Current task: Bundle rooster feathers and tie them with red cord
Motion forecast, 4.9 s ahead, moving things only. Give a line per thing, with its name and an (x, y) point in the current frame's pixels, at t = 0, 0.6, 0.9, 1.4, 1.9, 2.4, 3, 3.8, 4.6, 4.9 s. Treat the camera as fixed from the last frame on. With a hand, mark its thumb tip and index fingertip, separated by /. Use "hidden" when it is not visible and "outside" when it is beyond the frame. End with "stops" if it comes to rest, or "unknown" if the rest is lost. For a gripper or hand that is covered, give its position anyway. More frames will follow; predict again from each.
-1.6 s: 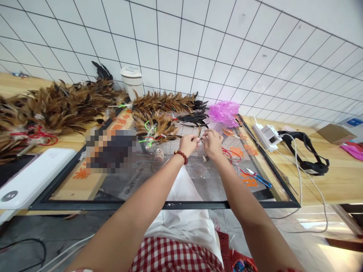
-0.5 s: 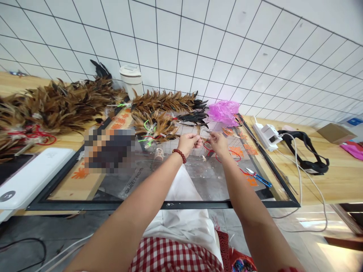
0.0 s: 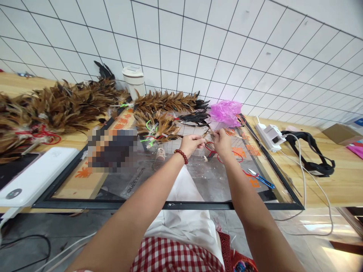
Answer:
small bunch of brown rooster feathers: (204, 134) (196, 130) (201, 133) (201, 133) (203, 132) (204, 132) (206, 133) (196, 127) (196, 126) (199, 128)
left hand: (207, 140)/(203, 139) (199, 133)/(197, 135) (204, 136)/(201, 137) (203, 136)/(201, 137) (206, 139)/(204, 140) (205, 139)/(203, 142) (206, 140)/(206, 143) (200, 133)/(199, 134) (201, 133)/(198, 135) (203, 136)/(199, 137)
right hand: (214, 134)/(212, 135) (209, 132)/(211, 131) (207, 132)/(208, 132) (203, 134)/(205, 131) (204, 134)/(204, 137) (204, 134)/(203, 136) (205, 135)/(206, 137) (214, 136)/(215, 138) (210, 131)/(212, 132) (210, 130)/(210, 132)

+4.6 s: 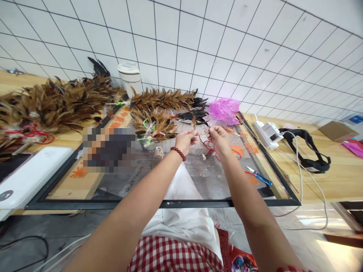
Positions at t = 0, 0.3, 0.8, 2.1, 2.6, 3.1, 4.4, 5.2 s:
small bunch of brown rooster feathers: (194, 124) (197, 126) (197, 126) (200, 128) (200, 128) (189, 122) (201, 129) (193, 124)

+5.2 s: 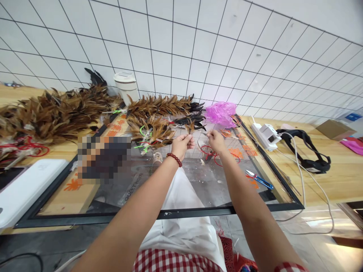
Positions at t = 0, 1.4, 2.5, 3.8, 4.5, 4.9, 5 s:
small bunch of brown rooster feathers: (190, 129) (200, 134) (189, 129) (194, 131) (193, 130) stops
right hand: (207, 135)/(206, 137) (200, 141)/(200, 144) (202, 141)/(201, 143) (204, 134)/(205, 137) (215, 133)/(217, 136) (205, 138)/(208, 142) (209, 133)/(211, 138)

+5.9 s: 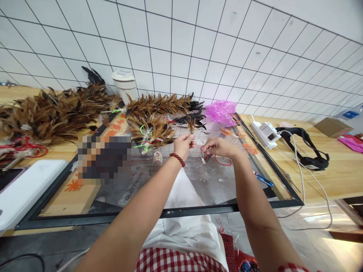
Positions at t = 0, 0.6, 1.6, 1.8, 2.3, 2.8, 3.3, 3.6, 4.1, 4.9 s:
small bunch of brown rooster feathers: (192, 128) (190, 127) (194, 129) (193, 129) (199, 132) (189, 129) (192, 130) (195, 130) (190, 129) (196, 129)
left hand: (195, 134)/(193, 136) (193, 135)/(193, 136) (197, 136)/(195, 139) (196, 135)/(194, 138) (200, 140)/(199, 144) (194, 134)/(194, 137) (197, 136)/(197, 138) (198, 137)/(199, 138) (195, 134)/(195, 136) (203, 138)/(201, 138)
right hand: (207, 151)/(202, 151) (205, 138)/(201, 141) (198, 137)/(199, 138) (201, 135)/(203, 138) (205, 134)/(204, 136) (202, 140)/(202, 140) (205, 130)/(206, 133) (199, 134)/(201, 136) (209, 136)/(210, 140) (210, 129)/(209, 133)

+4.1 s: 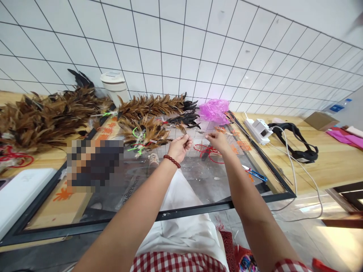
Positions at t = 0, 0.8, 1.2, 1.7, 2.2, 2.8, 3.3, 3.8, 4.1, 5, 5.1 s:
small bunch of brown rooster feathers: (184, 130) (190, 130) (189, 130) (184, 128) (188, 129) (181, 127) (188, 131) (191, 132) (196, 134) (187, 127) (187, 127)
left hand: (190, 135)/(189, 137) (197, 138)/(196, 138) (195, 138)/(194, 139) (189, 134)/(188, 136) (194, 137)/(193, 138) (188, 134)/(188, 136) (192, 138)/(192, 139) (196, 141)/(195, 142) (198, 145)/(197, 147) (190, 135)/(190, 137) (190, 135)/(190, 137)
right hand: (203, 136)/(205, 140) (203, 129)/(203, 133) (197, 134)/(196, 136) (204, 129)/(202, 132) (197, 133)/(196, 134) (198, 139)/(197, 137) (197, 135)/(198, 137) (194, 137)/(196, 138) (196, 142)/(195, 144) (223, 145)/(222, 146) (223, 152)/(221, 152)

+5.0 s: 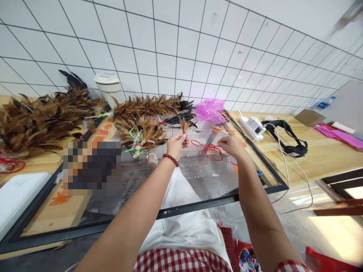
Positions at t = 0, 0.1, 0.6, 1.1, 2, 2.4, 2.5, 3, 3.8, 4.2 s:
small bunch of brown rooster feathers: (184, 126) (184, 126) (190, 128) (191, 130) (195, 134) (185, 128) (185, 127) (191, 131) (180, 125) (180, 126)
red cord: (211, 150) (211, 150) (209, 151) (201, 149) stops
left hand: (188, 134)/(188, 136) (187, 134)/(187, 136) (193, 136)/(193, 139) (194, 138)/(194, 139) (196, 143)/(196, 144) (189, 136)/(190, 137) (189, 136)/(189, 137) (194, 140)/(195, 141) (185, 134)/(185, 134) (186, 134)/(185, 135)
right hand: (220, 143)/(218, 144) (220, 150)/(218, 150) (210, 136)/(211, 138) (201, 132)/(202, 133) (210, 135)/(210, 135) (225, 132)/(224, 131) (223, 132)/(222, 133) (196, 139)/(198, 139) (204, 144)/(205, 144) (217, 149)/(218, 149)

